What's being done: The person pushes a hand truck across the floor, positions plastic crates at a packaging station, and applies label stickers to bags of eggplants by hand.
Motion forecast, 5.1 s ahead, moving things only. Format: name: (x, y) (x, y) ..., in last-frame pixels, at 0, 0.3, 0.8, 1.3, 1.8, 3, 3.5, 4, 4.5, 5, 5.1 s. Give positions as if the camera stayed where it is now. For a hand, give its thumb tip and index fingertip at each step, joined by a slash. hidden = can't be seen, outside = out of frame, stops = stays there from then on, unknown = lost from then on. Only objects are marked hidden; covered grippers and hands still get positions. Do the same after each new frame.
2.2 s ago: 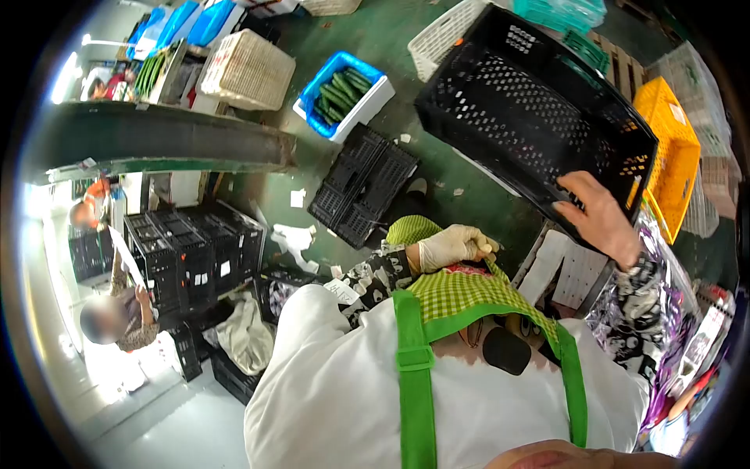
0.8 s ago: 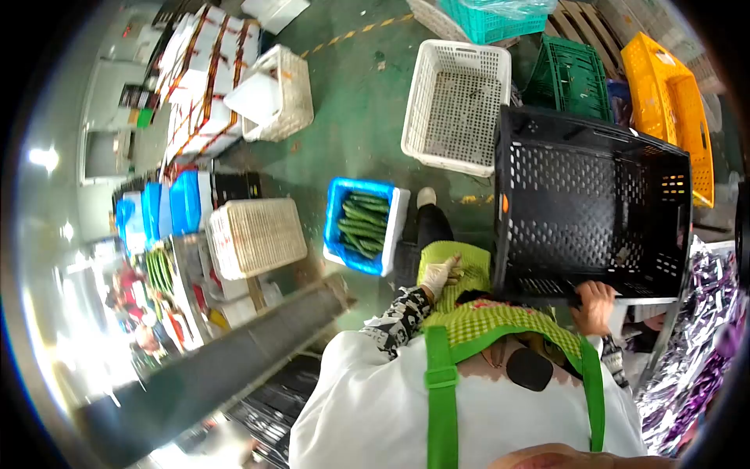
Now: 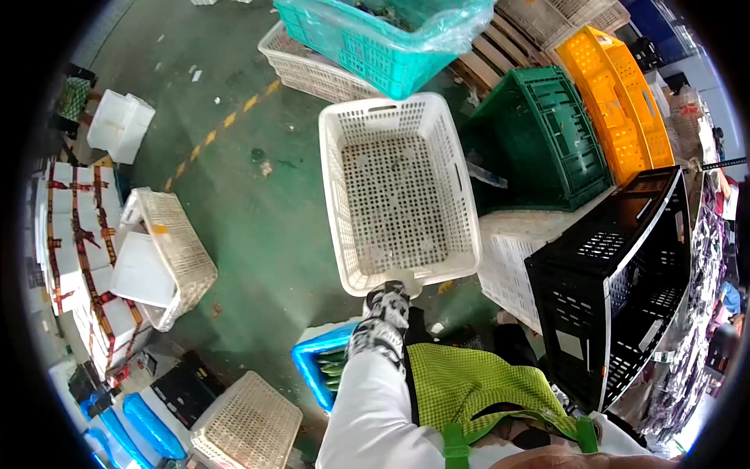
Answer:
black crate with orange clips: (612, 281) (604, 274) (620, 264) (642, 239) (642, 239) (642, 239) hidden hidden hidden hidden hidden
white plastic crate: (398, 193) (320, 215) (119, 356) (82, 71) (117, 32) outside outside stops
left hand: (418, 286)/(406, 279) (323, 272)/(290, 257) (115, 298)/(98, 295) unknown
right hand: (590, 420)/(609, 401) (559, 405)/(570, 386) (523, 352)/(522, 324) outside/(146, 69) outside/(173, 20) outside outside outside outside outside outside

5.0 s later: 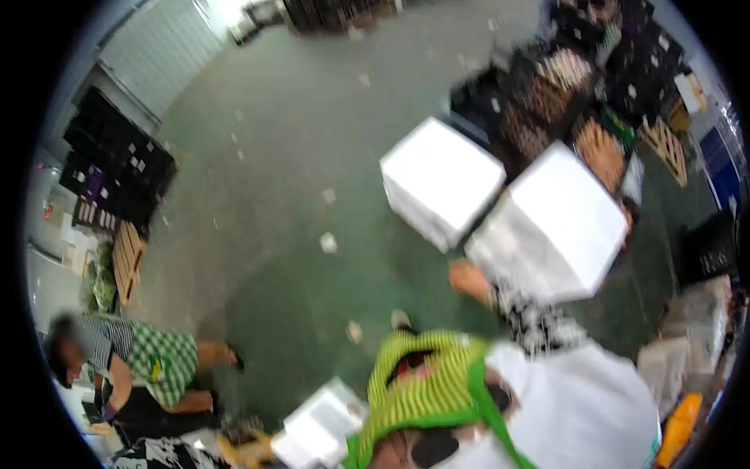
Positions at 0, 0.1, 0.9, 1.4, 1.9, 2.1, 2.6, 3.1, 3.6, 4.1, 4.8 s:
black folding crate with red clips: hidden (491, 104) (491, 104) (491, 104) (491, 104) (491, 104) (491, 104) (491, 103) (477, 64) (474, 44) (517, 2)
blue platform hand truck: hidden (483, 120) (483, 120) (483, 120) (483, 120) (483, 120) (483, 120) (512, 50) (509, 43) stops
left hand: (231, 467)/(203, 429) (160, 314)/(151, 267) (250, 87)/(250, 82) (341, 58)/(345, 59) (408, 48)/(413, 46) (429, 41)/(432, 41) (507, 26)/(517, 18) (511, 26)/(509, 23) (490, 28)/(498, 26) (469, 26)/(472, 28) outside
right hand: (456, 276)/(456, 272) (456, 297)/(458, 295) (377, 146)/(377, 149) (393, 167)/(395, 167) (443, 111)/(444, 112) (460, 81)/(459, 83) (465, 86)/(459, 85) (462, 90)/(460, 93) (446, 53)/(447, 57) (435, 32)/(439, 34) (504, 3)/(504, 3)

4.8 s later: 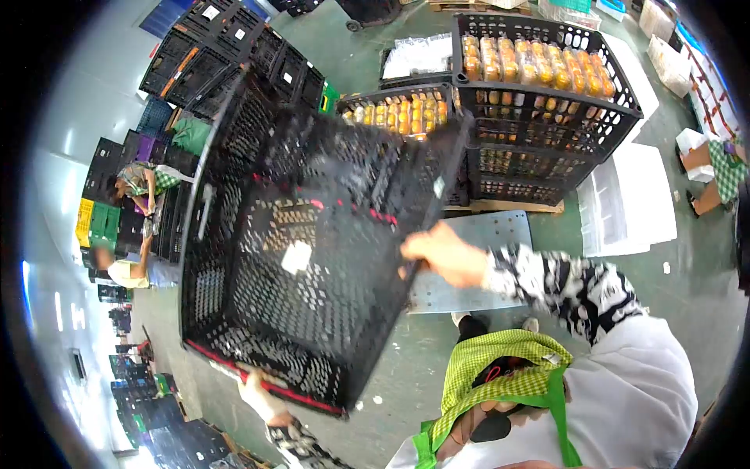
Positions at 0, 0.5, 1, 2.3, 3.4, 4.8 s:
black folding crate with red clips: (311, 240) (364, 131) (379, 130) stops
blue platform hand truck: (469, 264) (469, 264) (458, 260) (513, 306) (546, 324) (642, 306)
left hand: (259, 372)/(253, 364) (332, 169)/(332, 175) (336, 253)/(313, 243) (453, 396)/(437, 382) outside/(488, 467) (664, 360)/(664, 355)
right hand: (409, 250)/(403, 251) (398, 107)/(407, 98) (550, 379)/(554, 379) (552, 429)/(555, 416) outside (670, 398)/(671, 394)

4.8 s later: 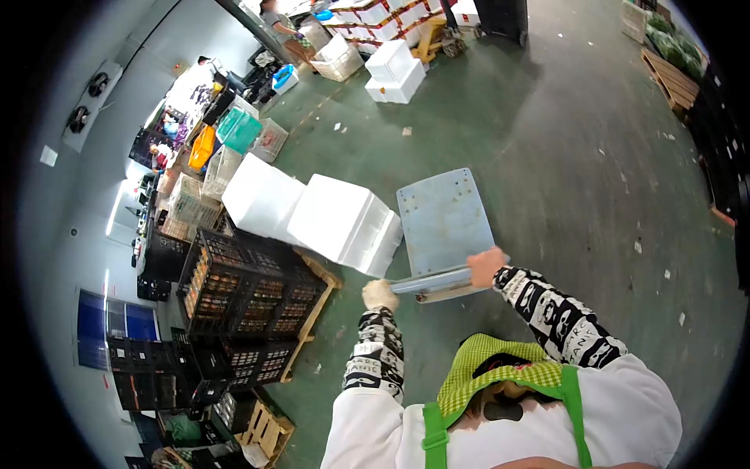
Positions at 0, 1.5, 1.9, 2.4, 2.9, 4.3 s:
blue platform hand truck: (445, 237) (357, 95) (327, 90) (300, 81) (283, 82) (258, 86)
left hand: (391, 291)/(391, 287) (343, 105)/(342, 106) (308, 99)/(307, 102) (295, 77)/(290, 80) (276, 77)/(276, 80) (250, 86)/(248, 88)
right hand: (476, 274)/(476, 268) (378, 67)/(375, 67) (341, 68)/(338, 69) (310, 67)/(309, 68) (293, 67)/(291, 68) (270, 63)/(272, 64)

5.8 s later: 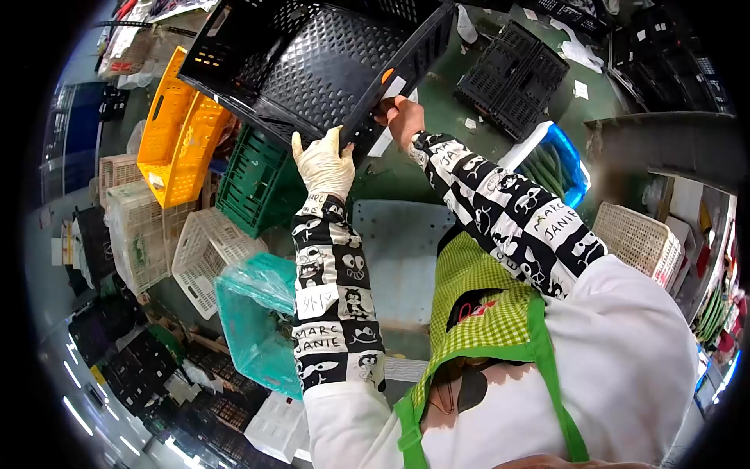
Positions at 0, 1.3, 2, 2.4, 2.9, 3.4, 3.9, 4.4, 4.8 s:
black crate with orange clips: (316, 64) (319, 62) (321, 60) (321, 58) (319, 44) (317, 33) (320, 6) outside (286, 25)
white label sticker: (395, 87) (395, 87) (396, 87) hidden hidden hidden hidden (579, 46) outside
left hand: (349, 145)/(339, 129) (350, 141)/(340, 129) (347, 143)/(340, 130) (347, 145)/(339, 131) (348, 146)/(338, 132) (346, 144)/(340, 129) (325, 118)/(341, 140) (326, 128)/(337, 134) (330, 134)/(336, 133)
right hand: (389, 109)/(380, 105) (390, 103)/(391, 102) (383, 106)/(389, 105) (466, 122)/(470, 122) (379, 101)/(372, 88) (557, 159)/(562, 160) (580, 174)/(584, 176) (580, 46)/(582, 46) outside

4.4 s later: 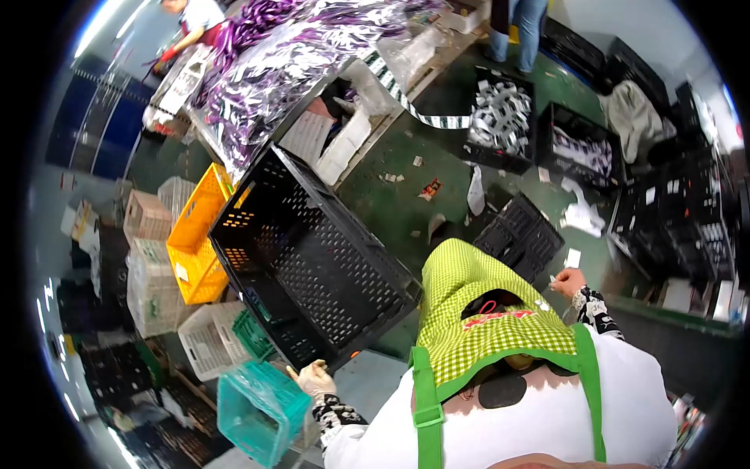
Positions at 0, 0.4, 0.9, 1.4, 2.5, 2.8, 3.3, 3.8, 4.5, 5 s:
black crate with orange clips: (312, 258) (304, 260) (302, 266) (202, 202) stops
white label sticker: (553, 281) (452, 134) (414, 106) hidden hidden hidden hidden hidden hidden hidden
bagged eggplants: hidden hidden (229, 122) (229, 122) (228, 111) (230, 109) (232, 107) (223, 107) (220, 150) (205, 173)
bagged eggplants: hidden hidden (273, 96) (273, 96) (277, 97) (279, 92) (294, 83) (279, 74) (279, 83) (233, 183)
left hand: (317, 365)/(324, 365) (320, 364)/(324, 363) (329, 374)/(318, 365) (228, 176)/(208, 177) (237, 97)/(221, 122) (235, 94)/(224, 123) (234, 93)/(229, 110) (204, 108)/(212, 108) (200, 162)/(209, 153) (195, 177)/(201, 174)
right hand: (552, 286)/(556, 282) (457, 137)/(439, 132) (412, 101)/(416, 101) (261, 60)/(248, 63) (243, 75)/(256, 59) (237, 65)/(242, 68) (253, 61)/(260, 64) (238, 53)/(240, 54) (239, 69)/(245, 69) (203, 142)/(208, 147)

